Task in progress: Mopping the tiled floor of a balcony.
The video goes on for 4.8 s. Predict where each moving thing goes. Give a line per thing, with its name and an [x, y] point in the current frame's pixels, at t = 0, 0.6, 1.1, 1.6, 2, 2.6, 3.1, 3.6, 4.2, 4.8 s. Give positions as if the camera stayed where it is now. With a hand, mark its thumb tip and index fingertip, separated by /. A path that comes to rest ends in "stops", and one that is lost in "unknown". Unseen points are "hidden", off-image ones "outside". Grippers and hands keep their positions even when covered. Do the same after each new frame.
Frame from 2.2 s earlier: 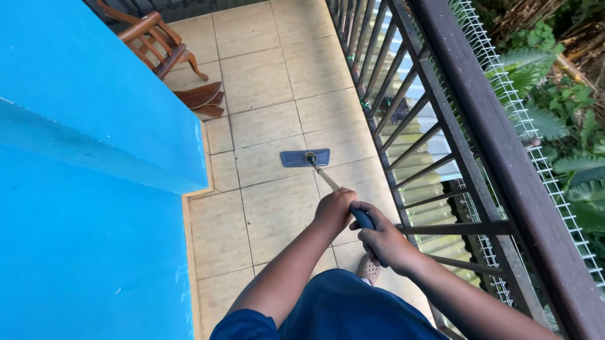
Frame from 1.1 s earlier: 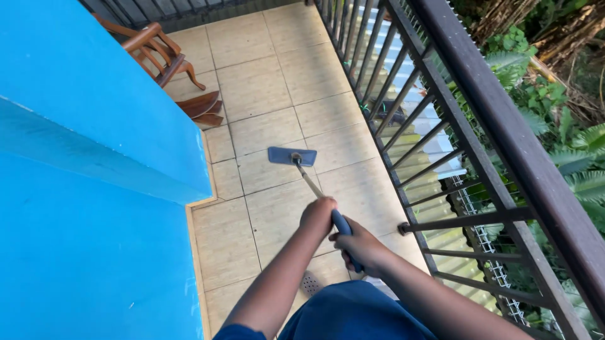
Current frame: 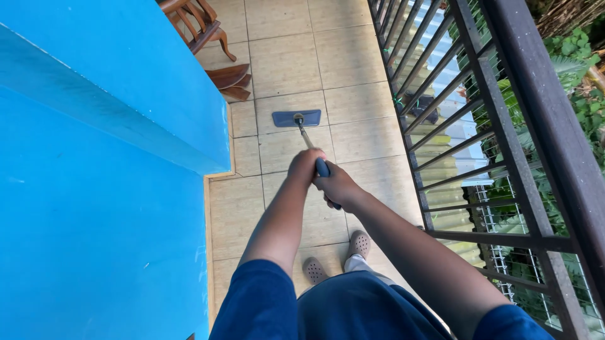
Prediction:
blue flat mop with metal pole: [308, 142] [311, 179] [285, 147] [279, 176] [271, 175] [283, 179] [317, 212] [301, 166] [337, 189] [328, 139]
left hand: [324, 156]/[325, 158] [331, 210]/[334, 211] [302, 163]/[302, 169] [297, 204]/[304, 203] [290, 199]/[294, 199] [301, 202]/[305, 201] [341, 242]/[340, 245] [319, 186]/[323, 186] [356, 214]/[357, 215] [332, 172]/[341, 154]
right hand: [319, 183]/[320, 168] [336, 245]/[336, 209] [300, 189]/[305, 170] [302, 224]/[305, 198] [289, 228]/[293, 201] [307, 231]/[308, 207] [348, 290]/[343, 252] [317, 213]/[322, 193] [357, 256]/[357, 223] [335, 179]/[346, 165]

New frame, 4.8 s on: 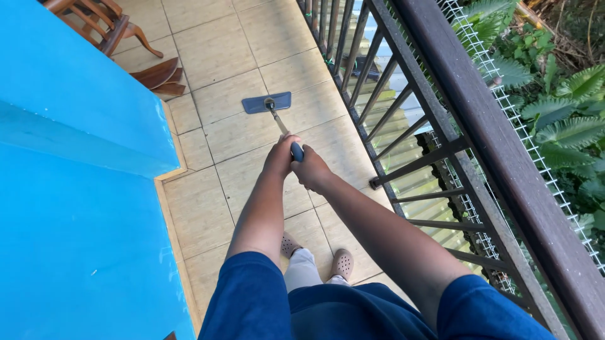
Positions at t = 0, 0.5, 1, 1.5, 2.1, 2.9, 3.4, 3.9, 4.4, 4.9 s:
blue flat mop with metal pole: [282, 126] [333, 178] [318, 127] [335, 157] [334, 139] [355, 188] [308, 144] [295, 195] [298, 180] [293, 194]
left hand: [294, 159]/[300, 139] [352, 227]/[363, 207] [329, 164]/[337, 156] [350, 193]/[357, 190] [342, 175]/[350, 170] [376, 230]/[378, 228] [320, 162]/[325, 164] [321, 224]/[326, 225] [323, 216]/[325, 203] [315, 210]/[320, 213]
right hand: [295, 165]/[305, 149] [364, 251]/[357, 212] [332, 179]/[341, 158] [354, 215]/[355, 187] [342, 194]/[351, 172] [398, 266]/[382, 236] [318, 190]/[316, 180] [331, 260]/[329, 234] [328, 227]/[325, 212] [321, 241]/[317, 226]

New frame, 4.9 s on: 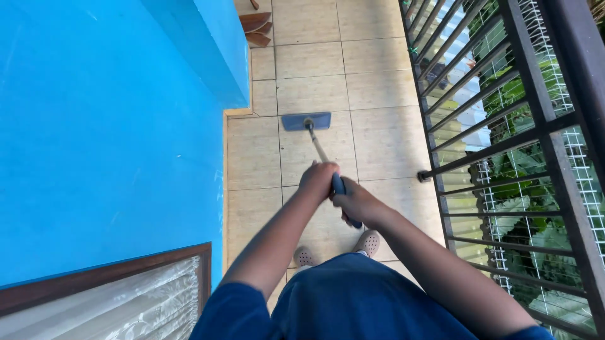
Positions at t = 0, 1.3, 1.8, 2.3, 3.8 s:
blue flat mop with metal pole: [321, 154] [302, 191] [280, 165] [284, 184] [277, 196]
left hand: [336, 177]/[339, 182] [321, 216]/[325, 218] [298, 187]/[302, 191] [306, 208]/[310, 210] [297, 231]/[302, 225]
right hand: [335, 202]/[335, 190] [334, 248]/[332, 233] [305, 207]/[303, 203] [314, 235]/[313, 226] [304, 259]/[305, 243]

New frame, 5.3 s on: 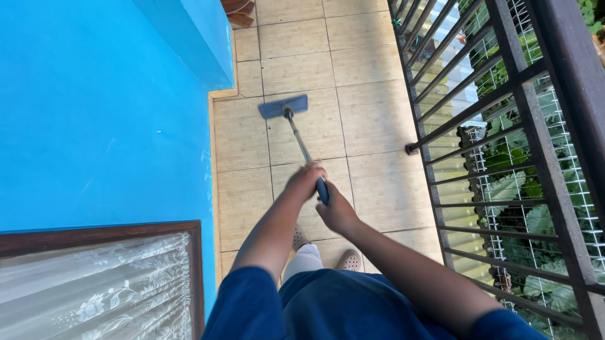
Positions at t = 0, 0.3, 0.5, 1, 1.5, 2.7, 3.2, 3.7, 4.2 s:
blue flat mop with metal pole: [302, 146] [305, 136] [321, 157] [314, 143] [316, 120] [334, 104] [364, 113] [358, 108] [367, 116]
left hand: [316, 181]/[326, 179] [323, 164]/[330, 151] [348, 170]/[351, 173] [326, 185]/[338, 171] [333, 154]/[343, 135] [344, 143]/[351, 135] [383, 154]/[385, 148] [356, 153]/[369, 149] [360, 151]/[372, 142]
right hand: [319, 205]/[326, 182] [319, 181]/[321, 183] [339, 219]/[339, 217] [325, 208]/[327, 205] [331, 160]/[343, 149] [347, 149]/[349, 132] [376, 164]/[376, 144] [359, 166]/[363, 147] [355, 156]/[357, 144]

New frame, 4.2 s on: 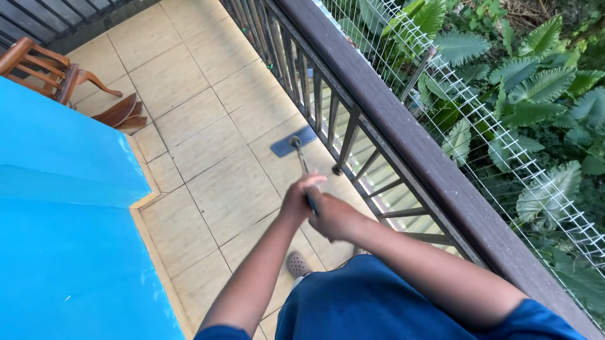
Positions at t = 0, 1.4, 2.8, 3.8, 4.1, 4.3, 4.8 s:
blue flat mop with metal pole: [304, 165] [333, 168] [338, 208] [319, 186] [334, 244] [331, 266] [338, 260]
left hand: [318, 195]/[324, 181] [358, 192]/[355, 195] [373, 240]/[372, 240] [339, 205]/[345, 199] [368, 262]/[373, 260] [368, 286]/[373, 286] [380, 276]/[379, 279]
right hand: [310, 215]/[308, 199] [365, 227]/[351, 201] [398, 277]/[374, 242] [348, 225]/[340, 205] [393, 304]/[372, 272] outside/[372, 305] [411, 322]/[387, 299]

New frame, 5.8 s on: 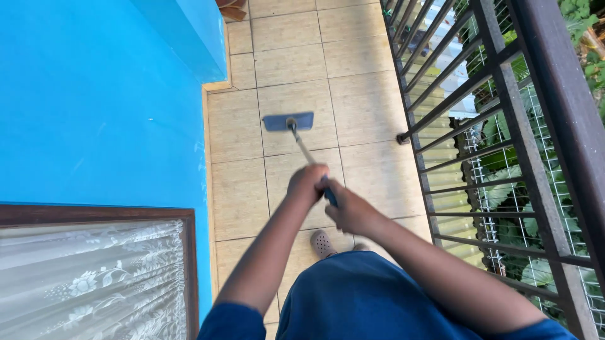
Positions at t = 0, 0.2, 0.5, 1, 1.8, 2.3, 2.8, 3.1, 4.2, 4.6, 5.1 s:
blue flat mop with metal pole: [306, 154] [303, 182] [299, 182] [280, 141] [274, 182] [258, 155] [252, 148] [259, 187] [253, 210] [262, 190] [246, 164]
left hand: [321, 182]/[327, 183] [321, 217]/[325, 216] [319, 212]/[321, 211] [301, 172]/[305, 171] [309, 220]/[307, 215] [284, 182]/[291, 180] [278, 179]/[282, 179] [286, 221]/[292, 218] [278, 238]/[284, 233] [290, 219]/[294, 218] [273, 186]/[281, 179]
right hand: [328, 208]/[321, 187] [330, 246]/[319, 219] [327, 240]/[315, 219] [309, 193]/[299, 178] [320, 248]/[302, 212] [286, 214]/[283, 181] [276, 201]/[275, 170] [295, 247]/[288, 213] [282, 274]/[275, 240] [296, 252]/[291, 221] [274, 211]/[278, 179]

